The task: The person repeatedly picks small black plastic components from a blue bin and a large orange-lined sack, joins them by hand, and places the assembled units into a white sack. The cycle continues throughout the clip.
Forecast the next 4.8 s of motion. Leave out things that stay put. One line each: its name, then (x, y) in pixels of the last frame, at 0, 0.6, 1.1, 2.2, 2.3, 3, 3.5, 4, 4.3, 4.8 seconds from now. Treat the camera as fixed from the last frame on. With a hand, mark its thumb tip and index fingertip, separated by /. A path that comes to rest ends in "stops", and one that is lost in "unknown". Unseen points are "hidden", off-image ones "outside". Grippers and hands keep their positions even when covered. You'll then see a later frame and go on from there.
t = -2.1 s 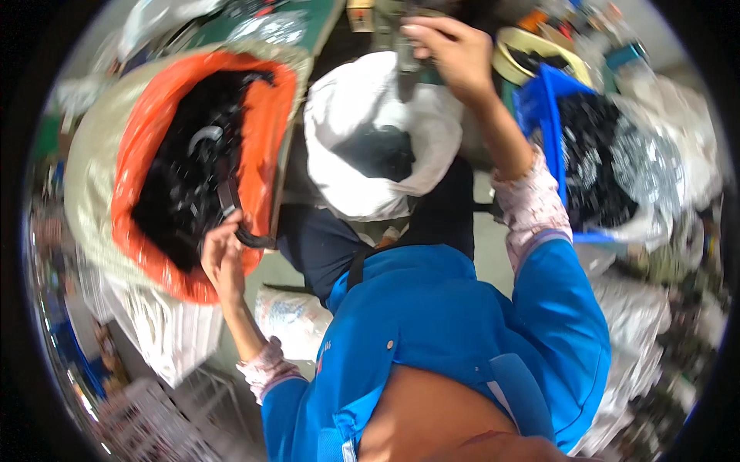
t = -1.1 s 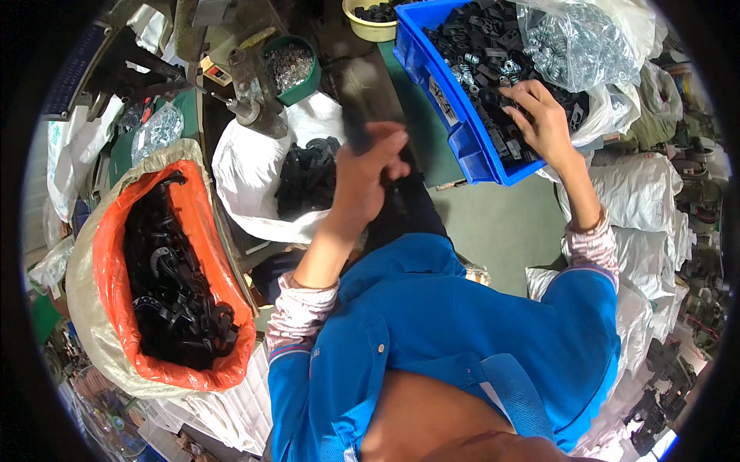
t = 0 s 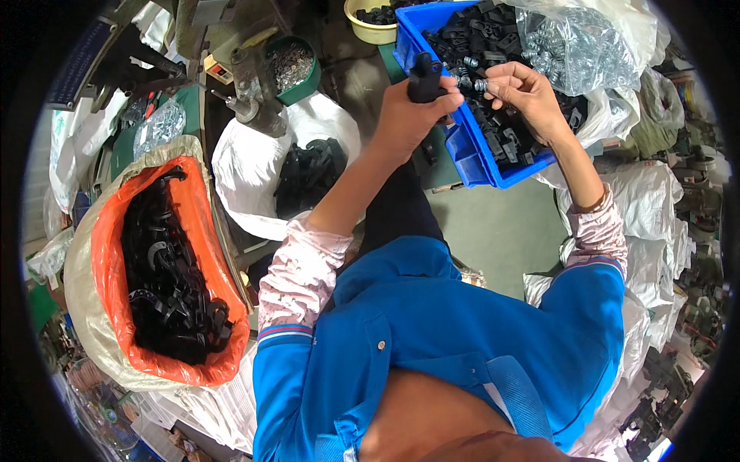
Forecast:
curved black plastic arm: (424, 88) (451, 73) (461, 66) (461, 72) (445, 82) (266, 162) (228, 211) (225, 197) (221, 202) (260, 208)
small black plastic block: hidden hidden hidden (499, 64) (484, 73) (330, 122) (248, 167) (256, 162) (259, 156) (252, 143)
small metal spring: (480, 85) (486, 88) (500, 72) (510, 70) (489, 68) (275, 136) (262, 152) (251, 165) (245, 172) hidden
left hand: (460, 100)/(453, 87) (480, 89)/(476, 86) (489, 82)/(482, 77) (491, 96)/(488, 69) (478, 101)/(469, 71) (292, 144)/(267, 131) (236, 191)/(236, 187) (244, 180)/(248, 178) (236, 181)/(238, 177) (251, 200)/(256, 178)
right hand: (493, 83)/(489, 80) (497, 88)/(491, 80) (512, 73)/(507, 61) (522, 67)/(517, 57) (502, 72)/(497, 63) (280, 122)/(262, 119) (253, 160)/(246, 154) (264, 156)/(254, 146) (267, 145)/(257, 144) (252, 124)/(250, 124)

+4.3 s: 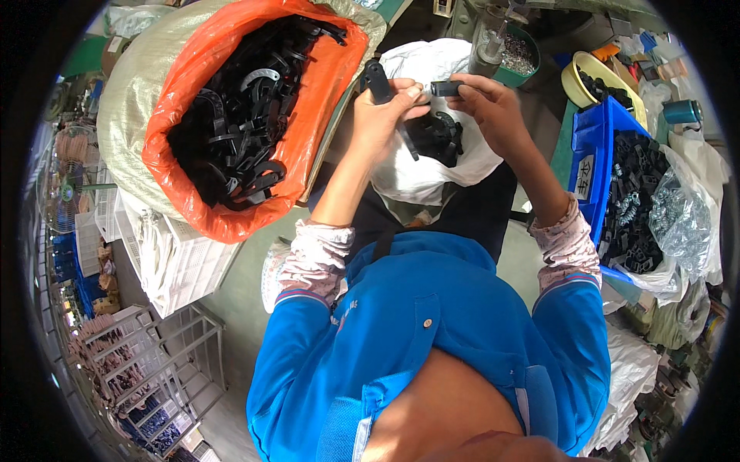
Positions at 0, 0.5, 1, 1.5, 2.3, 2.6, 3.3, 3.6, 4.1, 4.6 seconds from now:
curved black plastic arm: (380, 90) (415, 126) (428, 126) (444, 105) (453, 124) (483, 91) (465, 84) (468, 82) (474, 46) (484, 37)
small black plastic block: (446, 89) (460, 76) (444, 94) (459, 85) (460, 114) (494, 88) (482, 76) (483, 77) hidden hidden
black plastic hinge piece: hidden hidden hidden hidden hidden (586, 75) (517, 72) (514, 75) (509, 43) (509, 35)
left hand: (415, 88)/(412, 86) (420, 113)/(430, 101) (433, 122)/(443, 106) (457, 107)/(442, 91) (456, 121)/(442, 124) (486, 107)/(470, 108) (474, 98)/(452, 95) (473, 98)/(449, 93) (471, 59)/(448, 56) (487, 47)/(464, 31)
right hand: (464, 88)/(451, 80) (480, 66)/(468, 62) (456, 82)/(449, 78) (478, 102)/(466, 90) (625, 96)/(625, 86) (595, 88)/(588, 66) (522, 82)/(518, 67) (514, 81)/(508, 67) (506, 52)/(505, 33) (511, 43)/(506, 38)

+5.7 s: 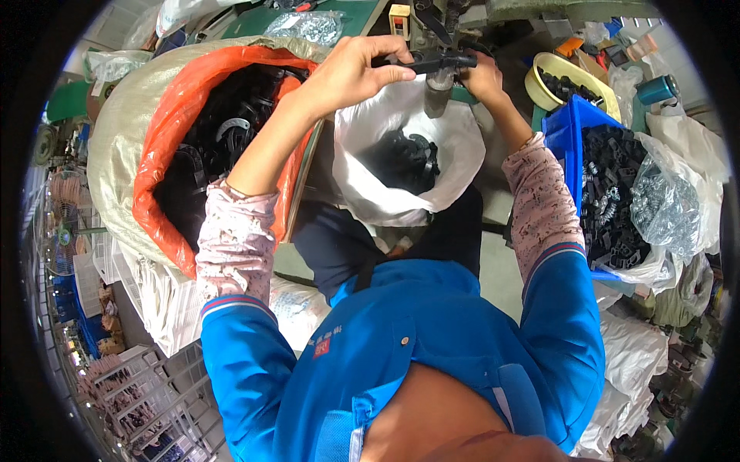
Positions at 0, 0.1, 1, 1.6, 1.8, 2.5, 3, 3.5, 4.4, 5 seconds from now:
curved black plastic arm: hidden hidden hidden (193, 152) (267, 125) (524, 146) (543, 177) (529, 166) (415, 140) (369, 134)
small black plastic block: hidden hidden hidden hidden hidden hidden (568, 213) (553, 195) (446, 140) (419, 122)
left hand: (409, 75)/(400, 62) (408, 75)/(400, 61) (232, 127)/(233, 104) (197, 162)/(199, 144) (287, 139)/(281, 119) (554, 172)/(554, 164) (569, 204)/(571, 197) (555, 198)/(556, 179) (449, 144)/(441, 111) (399, 123)/(400, 119)
right hand: (459, 70)/(460, 53) (461, 71)/(460, 51) (479, 52)/(480, 47) (435, 41)/(429, 40) (455, 87)/(455, 79) (609, 198)/(616, 185) (600, 234)/(603, 224) (586, 202)/(583, 187) (454, 123)/(451, 114) (431, 130)/(426, 119)

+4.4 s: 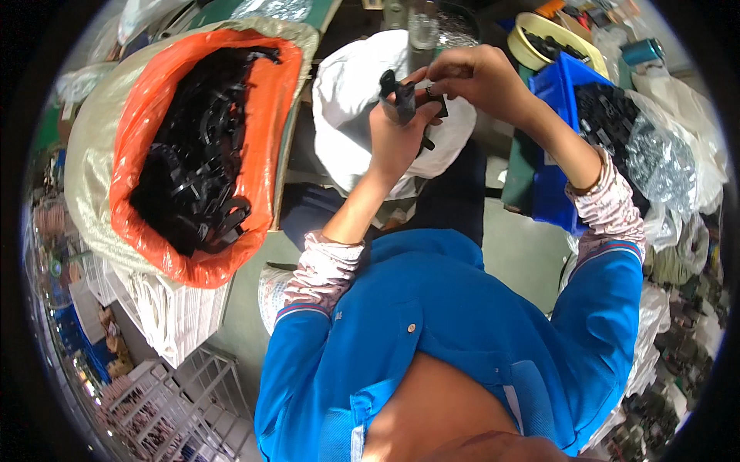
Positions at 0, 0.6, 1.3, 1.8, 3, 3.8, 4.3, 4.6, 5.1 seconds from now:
curved black plastic arm: (401, 106) (351, 105) (377, 127) (382, 130) (401, 114) (393, 122) (448, 90) (422, 100) (387, 95)
small black plastic block: (435, 104) (403, 87) (422, 76) (406, 91) (421, 96) (407, 112) (448, 62) (414, 63) (409, 75)
black plastic hinge piece: hidden hidden hidden hidden hidden hidden (466, 72) (443, 62) (457, 57)
left hand: (438, 107)/(427, 74) (382, 90)/(383, 86) (374, 120)/(383, 112) (382, 130)/(390, 109) (413, 116)/(405, 94) (402, 118)/(388, 121) (447, 74)/(444, 79) (416, 75)/(409, 83) (405, 98)/(390, 100)
right hand: (442, 85)/(438, 76) (417, 95)/(410, 84) (445, 66)/(432, 63) (419, 75)/(409, 72) (432, 90)/(427, 86) (539, 35)/(540, 36) (471, 65)/(466, 48) (431, 71)/(427, 39) (459, 68)/(447, 37)

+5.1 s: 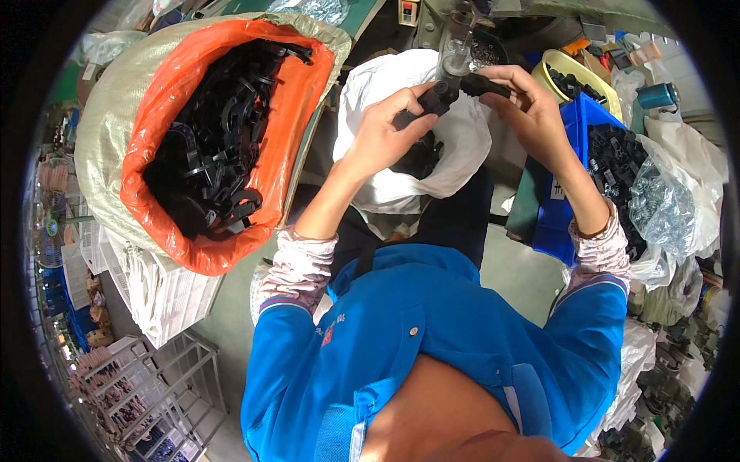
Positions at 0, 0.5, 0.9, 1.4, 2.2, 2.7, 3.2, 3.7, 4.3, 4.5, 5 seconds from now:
curved black plastic arm: (414, 113) (422, 94) (434, 66) (442, 49) (433, 46) (432, 44) hidden hidden hidden hidden hidden
black plastic hinge piece: (484, 87) (473, 83) (475, 65) (479, 49) (479, 52) (483, 39) hidden hidden hidden hidden hidden
curved black plastic arm: hidden hidden hidden hidden hidden hidden hidden (233, 101) (235, 119) (394, 131) (539, 150)
left hand: (430, 119)/(416, 119) (429, 110)/(411, 105) (429, 81)/(409, 80) (444, 61)/(424, 48) (428, 60)/(418, 52) (430, 63)/(422, 51) (282, 100)/(276, 84) (239, 104)/(233, 95) (250, 143)/(248, 127) (419, 160)/(411, 146) (563, 178)/(561, 167)
right hand: (485, 97)/(479, 67) (473, 97)/(466, 71) (471, 77)/(471, 54) (475, 58)/(474, 44) (471, 59)/(470, 42) (478, 53)/(481, 37) (488, 46)/(486, 36) (478, 35)/(477, 26) (541, 128)/(542, 116) (590, 177)/(592, 166) (580, 189)/(580, 173)

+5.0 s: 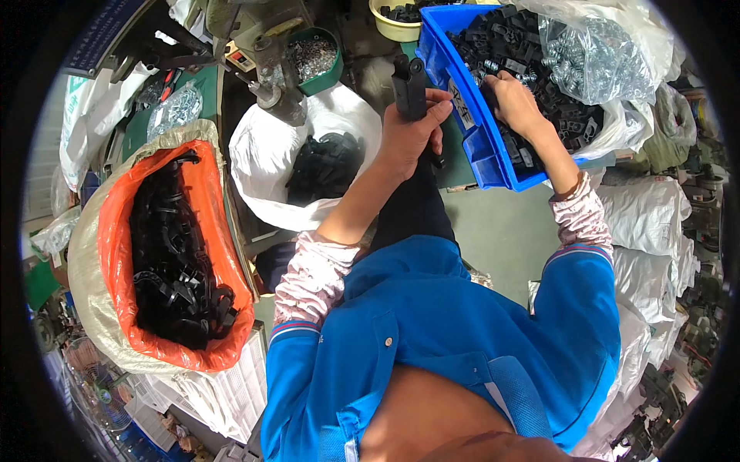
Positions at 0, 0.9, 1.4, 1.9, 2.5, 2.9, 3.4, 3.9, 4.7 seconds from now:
curved black plastic arm: (412, 98) (466, 82) (454, 68) (412, 73) (332, 117) (310, 159) (288, 146) (282, 176) (311, 180)
small metal spring: hidden (501, 96) (482, 91) (462, 87) (381, 96) (328, 129) hidden hidden hidden
small black plastic block: hidden hidden hidden hidden (426, 105) (352, 124) (345, 120) (318, 113) (322, 133)
left hand: (452, 108)/(448, 97) (495, 92)/(496, 90) (486, 81)/(483, 78) (457, 85)/(455, 74) (374, 107)/(373, 93) (326, 140)/(321, 126) (323, 135)/(323, 125) (280, 173)/(290, 150) (312, 188)/(312, 152)
right hand: (500, 98)/(489, 83) (515, 93)/(505, 88) (517, 93)/(519, 78) (522, 51)/(531, 36) (443, 91)/(427, 90) (366, 123)/(359, 113) (355, 120)/(341, 105) (331, 93)/(315, 93) (327, 118)/(321, 115)

